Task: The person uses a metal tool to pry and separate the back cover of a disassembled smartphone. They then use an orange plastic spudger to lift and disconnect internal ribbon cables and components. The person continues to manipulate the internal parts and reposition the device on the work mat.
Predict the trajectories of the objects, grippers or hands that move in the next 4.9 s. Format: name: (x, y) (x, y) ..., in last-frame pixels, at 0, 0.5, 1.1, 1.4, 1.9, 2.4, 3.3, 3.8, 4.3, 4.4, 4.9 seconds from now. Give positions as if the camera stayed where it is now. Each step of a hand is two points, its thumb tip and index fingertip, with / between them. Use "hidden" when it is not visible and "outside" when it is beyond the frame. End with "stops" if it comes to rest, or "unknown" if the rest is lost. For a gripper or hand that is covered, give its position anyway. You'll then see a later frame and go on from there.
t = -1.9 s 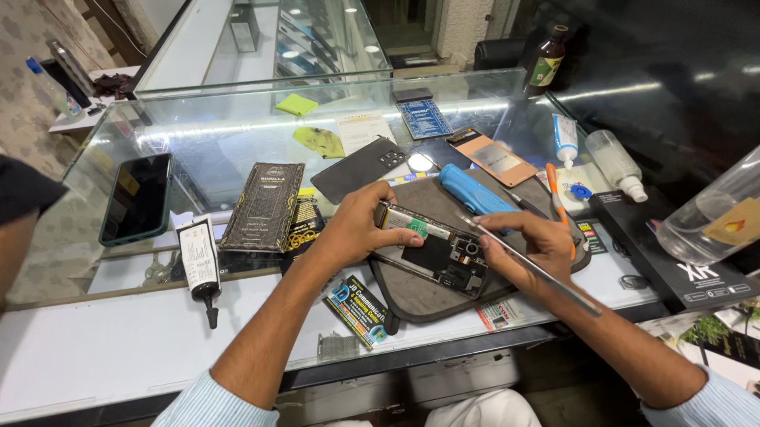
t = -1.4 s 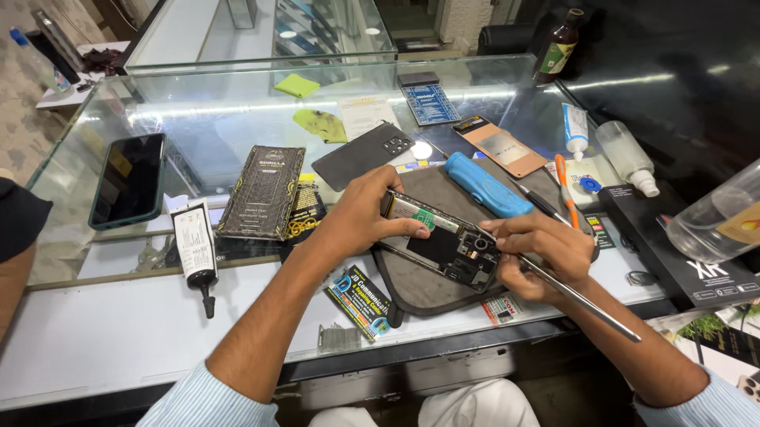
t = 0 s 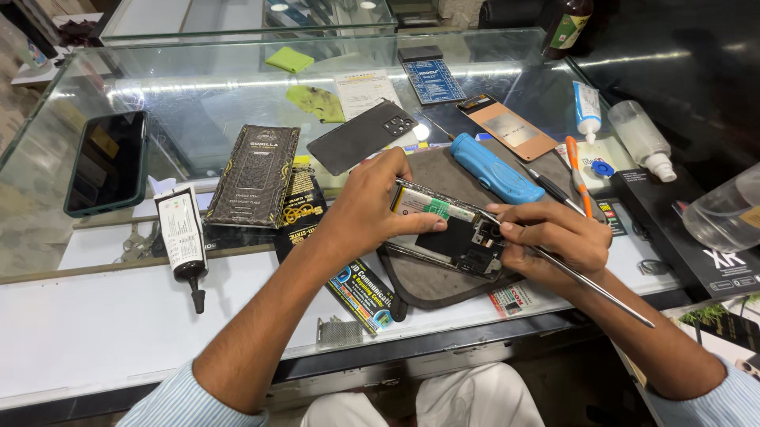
opened smartphone with exposed internals: (442, 230) (440, 233) (440, 232) (439, 230) (437, 233) (431, 230) (427, 240) (435, 218) (432, 220) stops
thin metal pry tool: (572, 274) (544, 265) (537, 271) (534, 264) (520, 261) (498, 232) (545, 218) (529, 233) (543, 225) (518, 211) (511, 193)
left hand: (443, 232)/(403, 185) (446, 237)/(406, 187) (443, 234)/(407, 188) (443, 235)/(407, 187) (443, 235)/(405, 189) (440, 215)/(418, 195) (418, 176)/(409, 172) (415, 171)/(417, 160) (432, 187)/(426, 168) (432, 186)/(427, 167) (429, 187)/(424, 161)
right hand: (500, 232)/(513, 234) (484, 237)/(486, 224) (468, 243)/(470, 220) (471, 242)/(471, 222) (458, 234)/(458, 216) (450, 212)/(447, 197) (498, 181)/(473, 187) (466, 216)/(495, 217) (510, 185)/(504, 143) (477, 173)/(472, 154) (465, 170)/(456, 155)

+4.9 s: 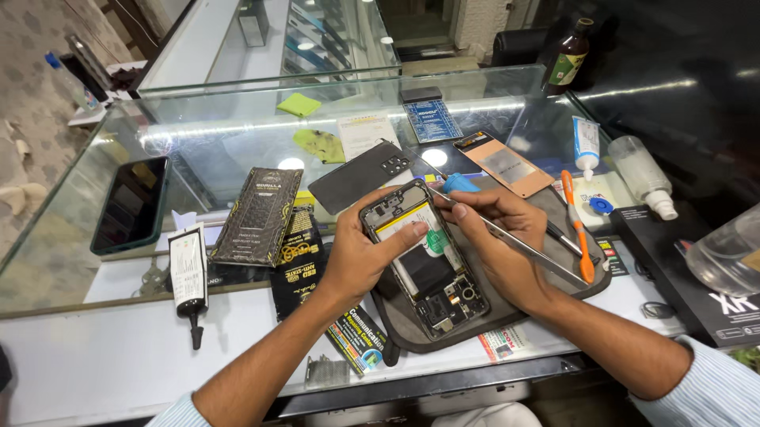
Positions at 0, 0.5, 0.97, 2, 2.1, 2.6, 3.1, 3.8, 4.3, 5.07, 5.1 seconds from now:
opened smartphone with exposed internals: (424, 259) (428, 256) (428, 258) (376, 263) (388, 277) (424, 278) (442, 268) (448, 267) stops
thin metal pry tool: (507, 235) (509, 238) (509, 226) (521, 229) (519, 231) (515, 247) (559, 365) (534, 365) (520, 309) (504, 266) (507, 266)
left hand: (423, 230)/(419, 203) (427, 233)/(422, 196) (427, 236)/(425, 203) (404, 221)/(405, 209) (425, 245)/(428, 228) (451, 278)/(440, 239) (462, 299)/(440, 241) (463, 297)/(436, 229) (465, 295)/(434, 226) (465, 294)/(432, 231) (465, 294)/(432, 232)
right hand: (460, 212)/(451, 197) (460, 214)/(454, 198) (455, 211)/(449, 191) (482, 187)/(493, 169) (481, 186)/(491, 177) (469, 204)/(477, 196) (508, 321)/(515, 305) (497, 327)/(497, 315) (477, 282)/(475, 264) (463, 254)/(462, 241) (463, 251)/(461, 239)

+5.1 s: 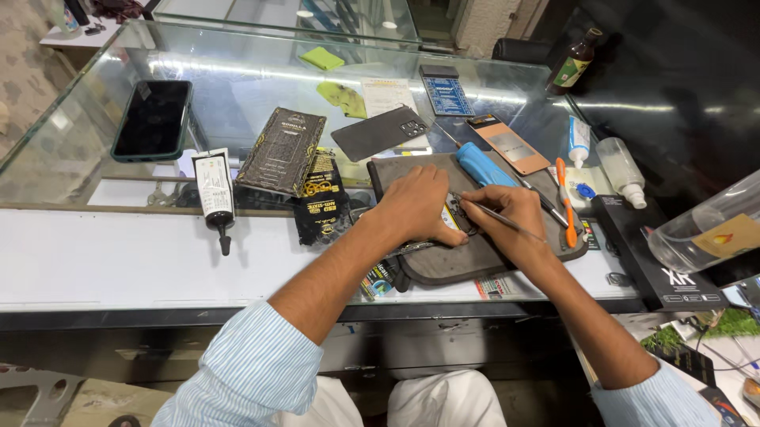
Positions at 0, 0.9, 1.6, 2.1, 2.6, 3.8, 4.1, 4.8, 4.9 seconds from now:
thin metal pry tool: (501, 221) (515, 232) (505, 231) (497, 234) (504, 223) (531, 213) (534, 212) (536, 226) (529, 228)
right hand: (466, 204)/(465, 195) (471, 212)/(472, 202) (467, 210)/(470, 200) (462, 211)/(468, 205) (461, 206)/(461, 198) (475, 196)/(472, 190) (475, 196)/(471, 190) (474, 197)/(479, 196) (473, 200)/(480, 199)

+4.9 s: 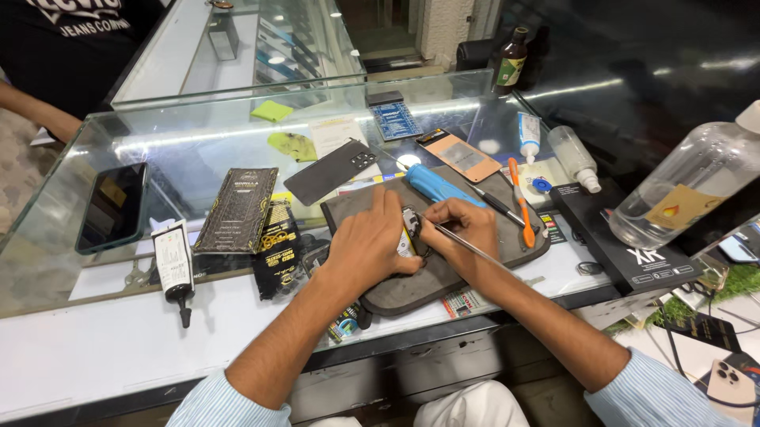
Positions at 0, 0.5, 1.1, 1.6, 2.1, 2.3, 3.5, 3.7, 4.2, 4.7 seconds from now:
thin metal pry tool: (465, 246) (454, 265) (452, 261) (573, 210) (549, 212) stops
orange toothbrush-like plastic tool: (521, 202) (521, 202) (521, 202) (521, 202) (521, 202) (521, 202) (572, 305) (560, 293) (573, 322) (550, 274)
left hand: (419, 266)/(393, 210) (414, 265)/(390, 211) (414, 269)/(390, 213) (423, 264)/(392, 211) (426, 273)/(416, 216) (427, 272)/(416, 215) (424, 275)/(400, 224) stops
right hand: (421, 222)/(428, 220) (417, 227)/(420, 219) (415, 223)/(420, 214) (556, 213)/(570, 242) (558, 242)/(576, 217) (550, 242)/(518, 228) (455, 258)/(435, 240) (442, 242)/(433, 229) (456, 279)/(439, 256) (449, 270)/(438, 252)

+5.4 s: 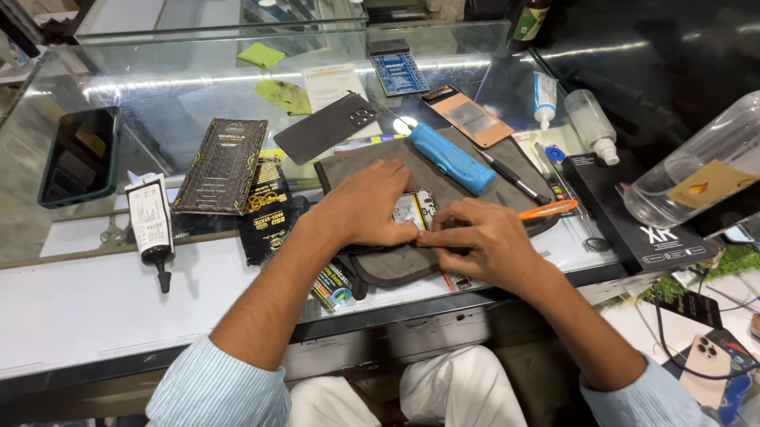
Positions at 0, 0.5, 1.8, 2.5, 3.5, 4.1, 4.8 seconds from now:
opened smartphone with exposed internals: (406, 213) (406, 217) (381, 228) (378, 314) (434, 414) (453, 417) outside
orange toothbrush-like plastic tool: (528, 215) (544, 209) (569, 242) (579, 304) (504, 382) (551, 391) (582, 405)
left hand: (411, 232)/(402, 192) (409, 226)/(402, 191) (408, 231)/(392, 186) (372, 256)/(345, 226) (428, 372)/(395, 340) (477, 426)/(457, 387) outside/(482, 405)
right hand: (442, 250)/(428, 238) (461, 243)/(443, 231) (472, 225)/(468, 208) (520, 263)/(528, 243) (460, 376)/(461, 347) (516, 391)/(527, 367) outside

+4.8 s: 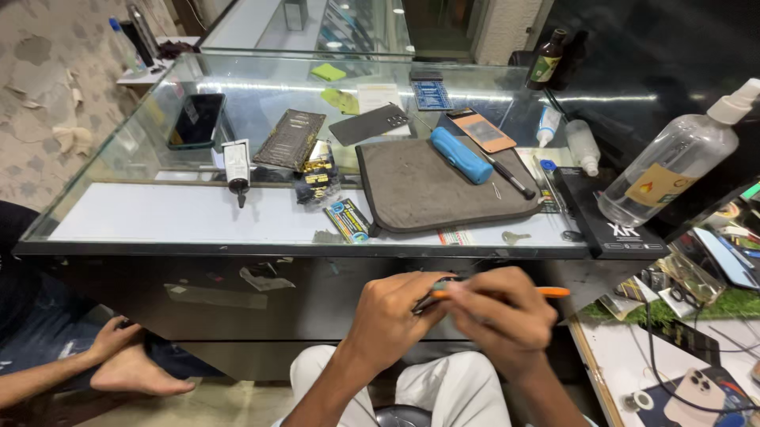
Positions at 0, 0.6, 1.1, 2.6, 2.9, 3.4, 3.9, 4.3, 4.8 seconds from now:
opened smartphone with exposed internals: (430, 299) (458, 332) (424, 285) (445, 321) (435, 320) (431, 325) (433, 349) (416, 356) (414, 355)
orange toothbrush-like plastic tool: (522, 291) (537, 365) (472, 317) (477, 266) (477, 341) (469, 324) (470, 326) (471, 328) (513, 275)
left hand: (453, 308)/(449, 277) (439, 325)/(458, 315) (411, 309)/(399, 276) (457, 321)/(436, 295) (448, 326)/(425, 299) (441, 336)/(426, 321) (452, 358)/(429, 338) (430, 360)/(411, 339) (425, 359)/(410, 334)
right hand: (450, 307)/(459, 290) (467, 343)/(487, 306) (419, 300)/(428, 280) (475, 286)/(488, 261) (465, 330)/(474, 309) (456, 321)/(468, 302) (454, 310)/(463, 290) (436, 309)/(446, 284) (513, 285)/(522, 266)

